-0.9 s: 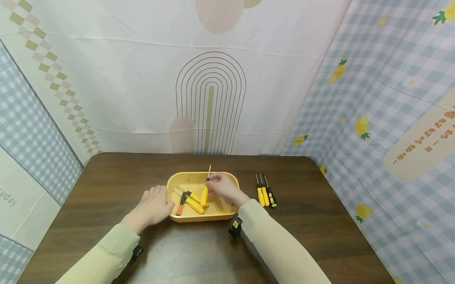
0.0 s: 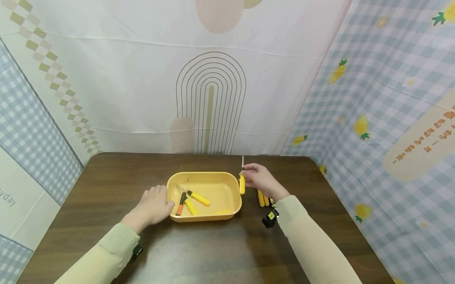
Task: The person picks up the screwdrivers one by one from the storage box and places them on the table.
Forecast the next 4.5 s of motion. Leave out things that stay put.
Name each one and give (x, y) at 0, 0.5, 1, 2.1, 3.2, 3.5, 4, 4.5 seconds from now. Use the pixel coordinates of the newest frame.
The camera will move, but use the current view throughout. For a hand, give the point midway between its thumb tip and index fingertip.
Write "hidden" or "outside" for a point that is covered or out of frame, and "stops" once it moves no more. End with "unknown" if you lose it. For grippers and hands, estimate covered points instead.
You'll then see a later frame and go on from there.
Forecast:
yellow-handled screwdriver: (242, 177) (258, 180) (273, 185) (277, 195) stops
right hand: (244, 170) (259, 173) (273, 178) (277, 188) stops

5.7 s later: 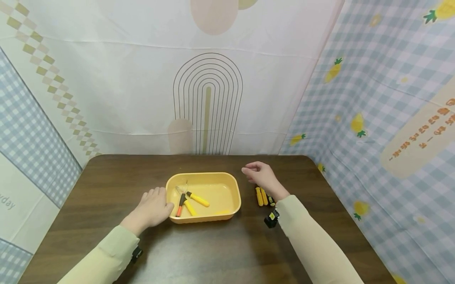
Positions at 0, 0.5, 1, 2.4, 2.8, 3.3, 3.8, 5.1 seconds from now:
yellow-handled flathead screwdriver: (193, 196) (193, 196) (193, 196) (204, 197) (206, 197) (205, 198) (205, 198) (212, 185)
right hand: (246, 168) (229, 169) (212, 179) (209, 195) (210, 199) (209, 200) (209, 200) (214, 187)

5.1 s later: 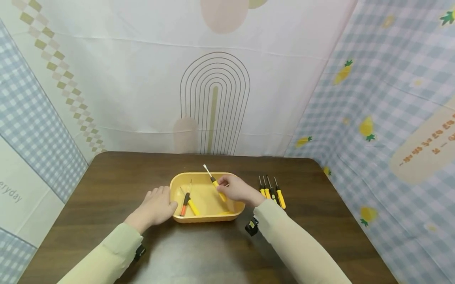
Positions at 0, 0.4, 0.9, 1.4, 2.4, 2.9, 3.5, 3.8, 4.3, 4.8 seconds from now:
yellow-handled flathead screwdriver: (217, 185) (225, 174) (236, 171) (256, 170) (283, 185) (283, 190) (283, 193) stops
right hand: (219, 187) (227, 178) (239, 173) (259, 172) (286, 186) (286, 193) (286, 195) (286, 195) (286, 195) (291, 184)

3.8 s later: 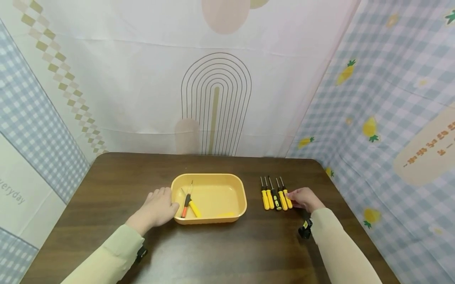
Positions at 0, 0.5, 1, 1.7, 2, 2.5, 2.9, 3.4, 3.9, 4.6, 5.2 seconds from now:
red and black screwdriver: (187, 202) (187, 202) (187, 202) (187, 202) (187, 202) (187, 202) (187, 202) (187, 203) (190, 202) (203, 191) (223, 184)
right hand: (288, 196) (288, 196) (293, 185) (264, 167) (245, 168) (209, 185) (193, 198) (191, 201) (193, 198) (207, 185) (225, 178)

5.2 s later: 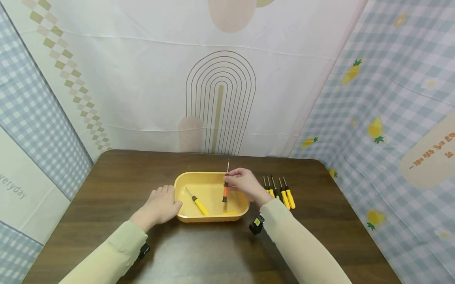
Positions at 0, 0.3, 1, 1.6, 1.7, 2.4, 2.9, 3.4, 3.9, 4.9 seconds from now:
red and black screwdriver: (226, 183) (238, 180) (268, 181) (287, 187) (289, 187) (294, 190) (295, 192) stops
right hand: (228, 177) (239, 172) (268, 172) (288, 179) (290, 179) (295, 185) (295, 189) stops

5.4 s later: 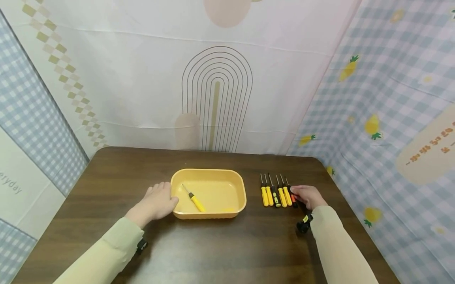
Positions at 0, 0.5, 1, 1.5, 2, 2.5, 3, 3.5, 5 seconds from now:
slim yellow-handled screwdriver: (193, 198) (193, 198) (193, 198) (193, 198) (193, 198) (193, 198) (193, 198) (193, 198) (205, 195)
right hand: (292, 189) (293, 186) (281, 171) (260, 166) (233, 170) (213, 183) (200, 196) (197, 200) (208, 199)

